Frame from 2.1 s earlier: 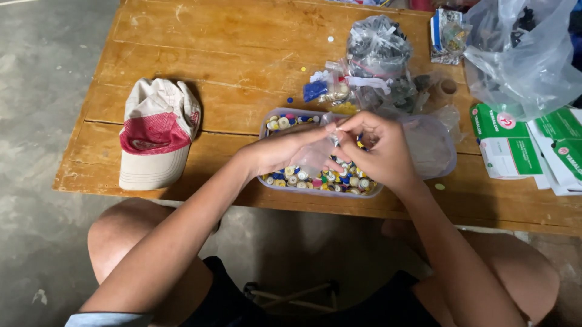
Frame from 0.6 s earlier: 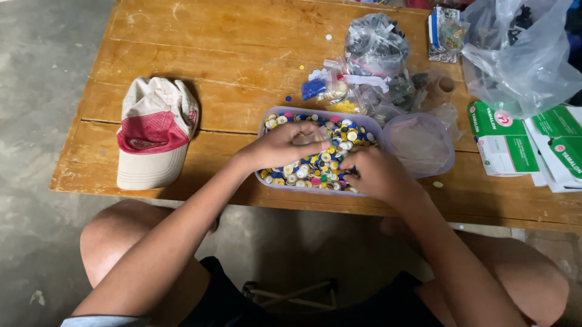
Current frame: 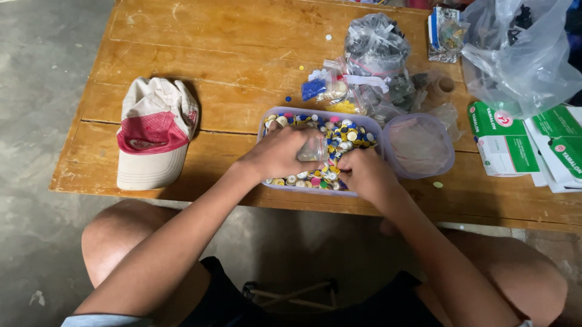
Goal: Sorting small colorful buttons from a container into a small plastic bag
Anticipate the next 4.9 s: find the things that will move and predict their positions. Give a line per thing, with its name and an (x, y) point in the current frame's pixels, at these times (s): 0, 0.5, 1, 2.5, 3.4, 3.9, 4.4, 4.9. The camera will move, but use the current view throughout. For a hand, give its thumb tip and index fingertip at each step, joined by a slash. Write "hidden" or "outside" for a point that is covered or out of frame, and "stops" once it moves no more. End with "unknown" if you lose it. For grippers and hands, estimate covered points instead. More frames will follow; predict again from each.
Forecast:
small clear plastic bag: (312, 149) (317, 147) (316, 143) (314, 125) (306, 125) (302, 130) (309, 143) (303, 123)
left hand: (319, 166)/(321, 143) (322, 163)/(327, 138) (326, 157)/(329, 132) (327, 125)/(328, 122) (318, 122)/(308, 130) (314, 131)/(305, 130) (321, 148)/(311, 144) (318, 121)/(311, 119)
right hand: (338, 174)/(339, 171) (341, 150)/(339, 135) (337, 145)/(336, 128) (350, 126)/(347, 113) (340, 140)/(326, 132) (339, 160)/(330, 154) (320, 169)/(317, 164) (332, 148)/(324, 138)

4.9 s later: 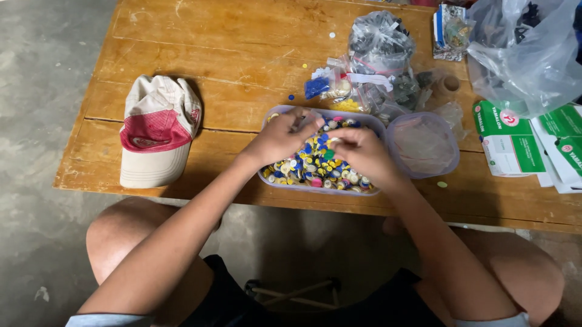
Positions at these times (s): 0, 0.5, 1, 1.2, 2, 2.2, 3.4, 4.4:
small clear plastic bag: (306, 123) (311, 135) (309, 132) (313, 137) (312, 136) (311, 140) (302, 125) (322, 135)
left hand: (321, 120)/(314, 118) (322, 147)/(316, 131) (322, 139)/(317, 125) (320, 146)/(316, 130) (317, 137)/(317, 137) (315, 143)/(318, 137) (318, 133)/(323, 129) (328, 141)/(337, 139)
right hand: (335, 148)/(327, 137) (353, 141)/(343, 133) (330, 157)/(329, 145) (333, 147)/(330, 143) (328, 143)/(331, 136) (329, 144)/(329, 136) (333, 136)/(330, 133) (350, 121)/(327, 128)

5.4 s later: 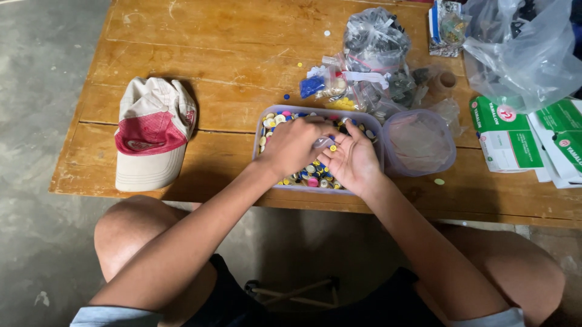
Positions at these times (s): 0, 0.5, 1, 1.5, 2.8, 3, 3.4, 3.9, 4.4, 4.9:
small clear plastic bag: (321, 144) (322, 149) (297, 125) (300, 146) (310, 152) (309, 151) (300, 126) (307, 129) (318, 144) (317, 153)
handful of blue buttons: hidden hidden hidden hidden hidden hidden (320, 138) (333, 141) (329, 159) (332, 155)
left hand: (324, 144)/(334, 135) (324, 154)/(334, 151) (303, 131)/(311, 124) (296, 155)/(299, 148) (306, 156)/(308, 154) (308, 156)/(313, 154) (312, 134)/(316, 130) (327, 135)/(331, 130) (330, 149)/(335, 145) (315, 157)/(325, 151)
right hand: (347, 120)/(322, 128) (346, 122)/(328, 134) (343, 123)/(332, 131) (328, 152)/(324, 146) (324, 158)/(320, 153) (322, 157)/(319, 153) (327, 141)/(322, 137) (335, 138)/(326, 137) (335, 131)/(330, 139) (333, 129)/(316, 136)

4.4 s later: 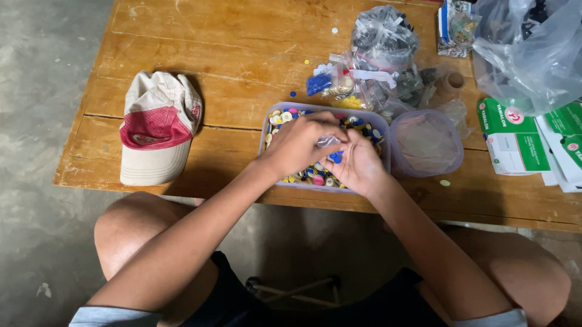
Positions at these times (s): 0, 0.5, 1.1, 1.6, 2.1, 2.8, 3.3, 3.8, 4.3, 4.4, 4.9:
small clear plastic bag: (326, 142) (325, 151) (322, 144) (304, 114) (307, 135) (311, 135) (303, 118) (303, 116) (318, 130) (329, 142) (327, 146)
handful of blue buttons: (336, 157) (338, 154) (335, 157) hidden hidden hidden hidden hidden (339, 155) (342, 154) (348, 140)
left hand: (339, 148)/(344, 144) (323, 155)/(332, 149) (325, 153)/(328, 150) (316, 121)/(319, 115) (308, 143)/(301, 140) (316, 145)/(317, 143) (318, 129)/(323, 119) (322, 129)/(327, 120) (328, 132)/(341, 128) (337, 140)/(351, 136) (322, 149)/(330, 142)
right hand: (342, 129)/(337, 137) (340, 128)/(323, 134) (336, 132)/(324, 138) (346, 129)/(347, 136) (331, 150)/(329, 145) (325, 142)/(323, 141) (336, 130)/(331, 130) (335, 128)/(330, 127) (342, 131)/(329, 134) (347, 130)/(337, 134) (354, 118)/(333, 115)

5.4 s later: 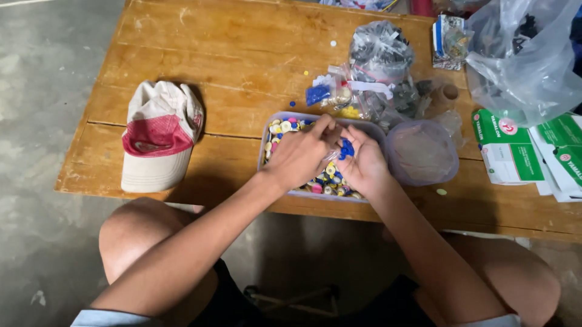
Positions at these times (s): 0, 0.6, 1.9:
small clear plastic bag: (331, 154) (313, 131) (316, 139)
handful of blue buttons: (346, 149) hidden (366, 136)
left hand: (327, 159)/(328, 151) (316, 132)/(327, 118) (324, 141)/(322, 136)
right hand: (348, 124)/(332, 122) (354, 121)/(354, 115) (361, 117)/(338, 90)

